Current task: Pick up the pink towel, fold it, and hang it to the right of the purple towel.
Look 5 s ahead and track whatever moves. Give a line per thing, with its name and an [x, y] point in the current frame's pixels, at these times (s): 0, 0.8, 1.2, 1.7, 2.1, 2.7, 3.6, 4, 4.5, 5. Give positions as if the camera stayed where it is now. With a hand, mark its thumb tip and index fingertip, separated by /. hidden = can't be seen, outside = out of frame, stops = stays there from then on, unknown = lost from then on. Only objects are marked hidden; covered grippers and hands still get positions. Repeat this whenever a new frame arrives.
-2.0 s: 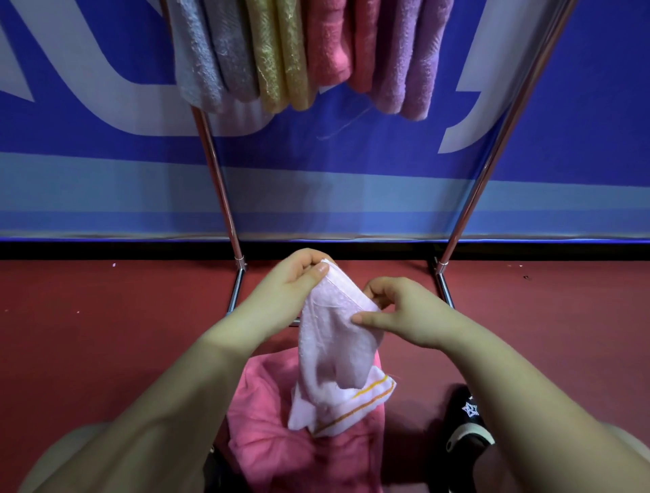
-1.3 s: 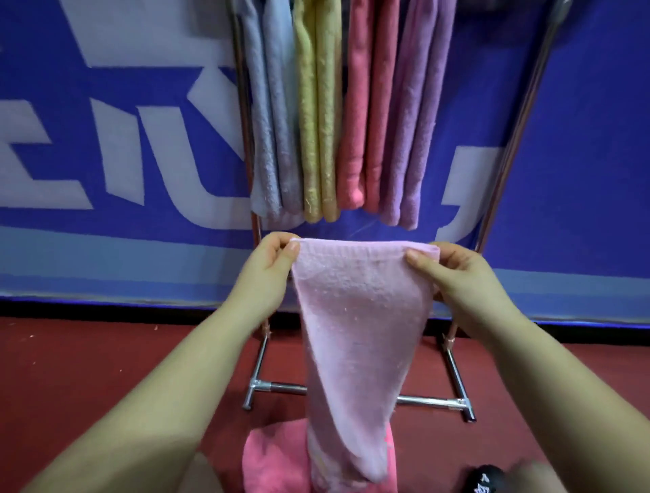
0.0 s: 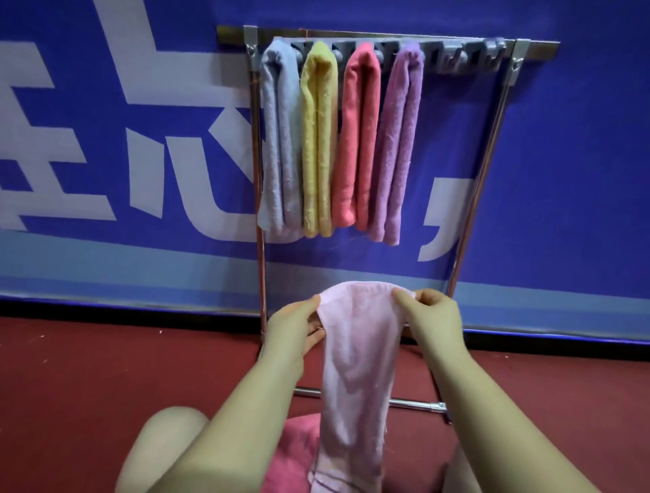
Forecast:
light pink striped towel: [357, 381] [336, 396] [344, 364] [341, 290] [353, 274] [347, 316] [375, 321] [353, 313] [328, 317] [332, 274]
left hand: [320, 299]/[324, 299] [338, 322]/[340, 310] [334, 283]/[344, 278] [322, 159]/[335, 156] [355, 238]/[360, 225] [338, 198]/[357, 191] [347, 253]/[368, 281] [349, 249]/[365, 252] [330, 234]/[339, 237] [349, 179]/[362, 194]
right hand: [394, 290]/[404, 310] [355, 326]/[336, 314] [356, 297]/[344, 281] [354, 153]/[333, 164] [359, 107]/[348, 116] [403, 230]/[329, 273] [389, 226]/[380, 227] [399, 236]/[381, 261] [365, 242]/[375, 270] [350, 183]/[334, 202]

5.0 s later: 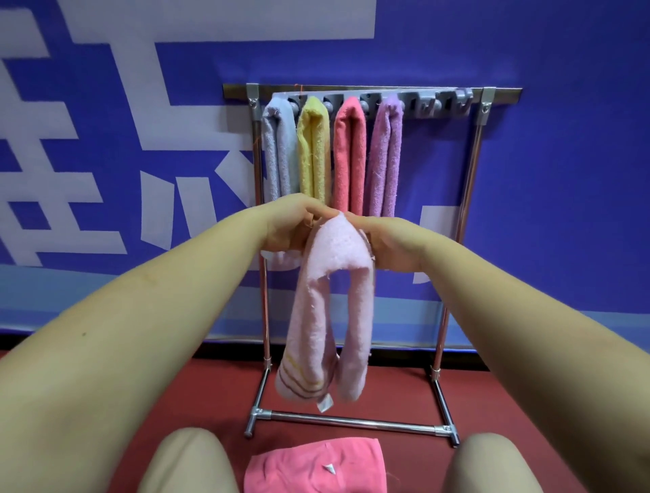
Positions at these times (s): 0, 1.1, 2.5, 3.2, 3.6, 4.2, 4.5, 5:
light pink striped towel: [327, 300] [440, 225] [420, 170] [420, 181] [425, 183] [426, 180] [432, 176] [433, 170]
left hand: [339, 218]/[350, 230] [452, 138]/[464, 148] [431, 100]/[410, 105] [439, 101]/[428, 102] [433, 108]/[427, 115] [418, 124]/[440, 138] [413, 151]/[439, 168] [427, 193]/[411, 182]
right hand: [340, 220]/[327, 237] [464, 124]/[449, 145] [430, 96]/[447, 109] [442, 100]/[444, 100] [451, 102]/[451, 107] [459, 113]/[430, 135] [450, 154]/[415, 175] [437, 205]/[434, 214]

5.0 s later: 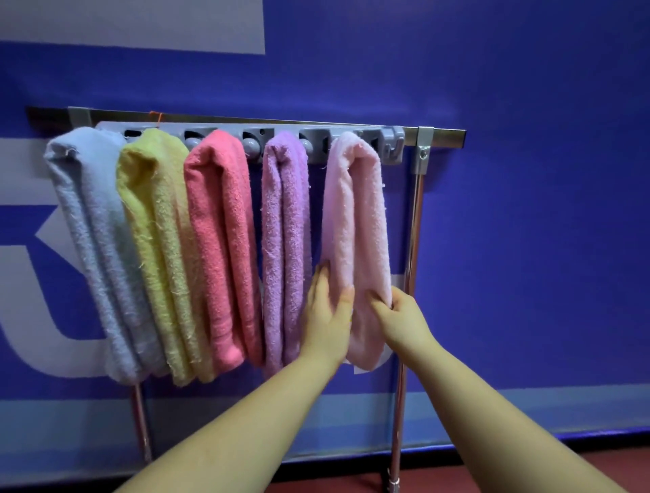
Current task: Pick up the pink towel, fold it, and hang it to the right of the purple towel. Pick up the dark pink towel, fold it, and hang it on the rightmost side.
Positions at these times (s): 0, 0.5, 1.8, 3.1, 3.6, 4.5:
light pink striped towel: [355, 244] [363, 244] [363, 267] stops
left hand: [350, 277]/[328, 256] [337, 292]/[340, 277] outside/[222, 432] outside outside outside
right hand: [368, 292]/[363, 306] [404, 300]/[386, 289] outside/[259, 425] outside outside outside

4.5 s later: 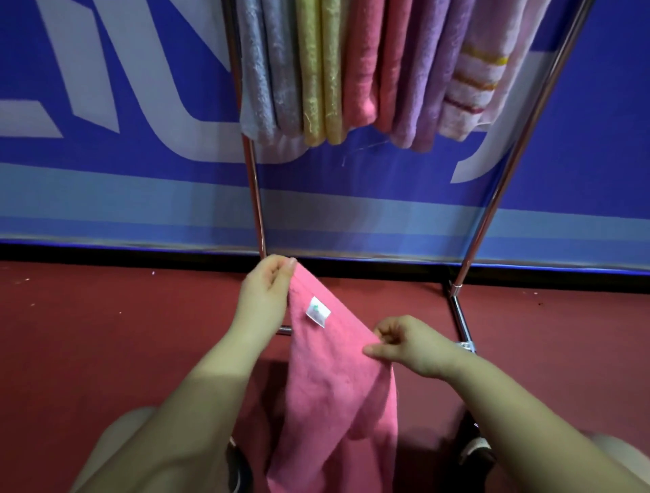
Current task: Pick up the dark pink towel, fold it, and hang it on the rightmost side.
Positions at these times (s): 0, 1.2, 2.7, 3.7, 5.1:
dark pink towel: [335, 391] [351, 365] [345, 359] [346, 358] [444, 296]
left hand: [292, 260]/[298, 275] [337, 285]/[341, 284] [339, 274]/[347, 267] [293, 260]/[303, 255] [319, 133]/[339, 125]
right hand: [361, 351]/[378, 356] [379, 314]/[397, 316] [356, 288]/[353, 277] [386, 303]/[387, 313] [485, 118]/[516, 140]

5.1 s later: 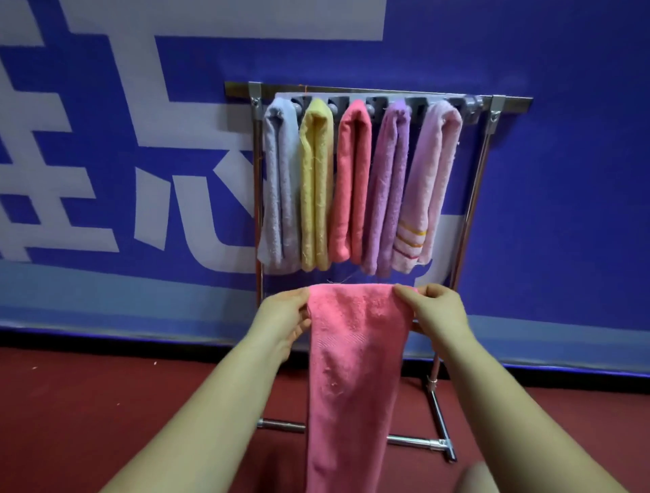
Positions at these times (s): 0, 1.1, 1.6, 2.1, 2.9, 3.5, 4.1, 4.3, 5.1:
dark pink towel: [352, 381] [339, 393] [344, 324] [364, 291] [349, 336] [359, 335] [335, 349] [338, 348] [332, 313]
left hand: [309, 290]/[319, 288] [331, 314]/[346, 304] [325, 210]/[338, 207] [355, 250]/[367, 250] [318, 221]/[331, 230] [347, 306]/[361, 306] [339, 260]/[348, 261] [335, 258]/[344, 268] [354, 225]/[364, 240]
right hand: [393, 285]/[407, 298] [351, 328]/[359, 298] [344, 216]/[346, 214] [367, 152]/[363, 158] [374, 305]/[343, 286] [388, 236]/[379, 237] [355, 285]/[354, 287] [353, 271]/[352, 271] [357, 216]/[354, 240]

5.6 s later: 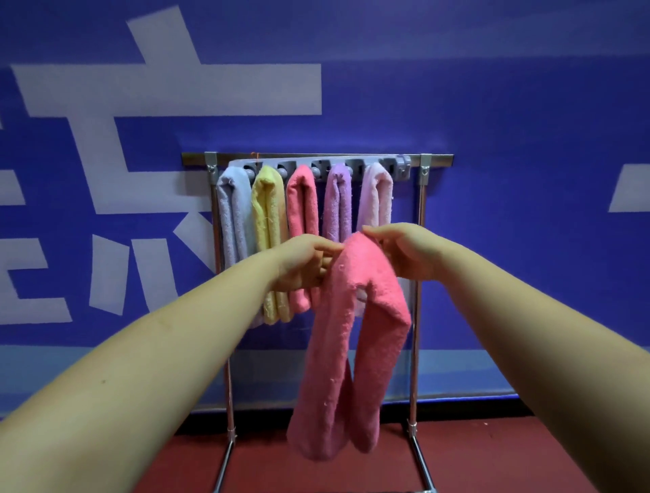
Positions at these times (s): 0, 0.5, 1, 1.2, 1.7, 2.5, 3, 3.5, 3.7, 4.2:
dark pink towel: [347, 341] [429, 268] [439, 213] [432, 210] [413, 208] [411, 231] [417, 229] stops
left hand: [344, 251]/[356, 260] [416, 200]/[426, 205] [432, 161]/[437, 159] [421, 152]/[428, 152] [400, 154]/[404, 158] [403, 139]/[408, 140] [413, 182]/[426, 194] [404, 237]/[429, 250] [401, 262]/[421, 276] [410, 297]/[410, 303]
right hand: [360, 233]/[355, 248] [427, 182]/[418, 197] [443, 138]/[442, 148] [436, 135]/[433, 143] [416, 150]/[413, 158] [413, 162]/[412, 174] [423, 184]/[408, 199] [426, 235]/[410, 249] [423, 267]/[407, 281] [423, 286]/[413, 298]

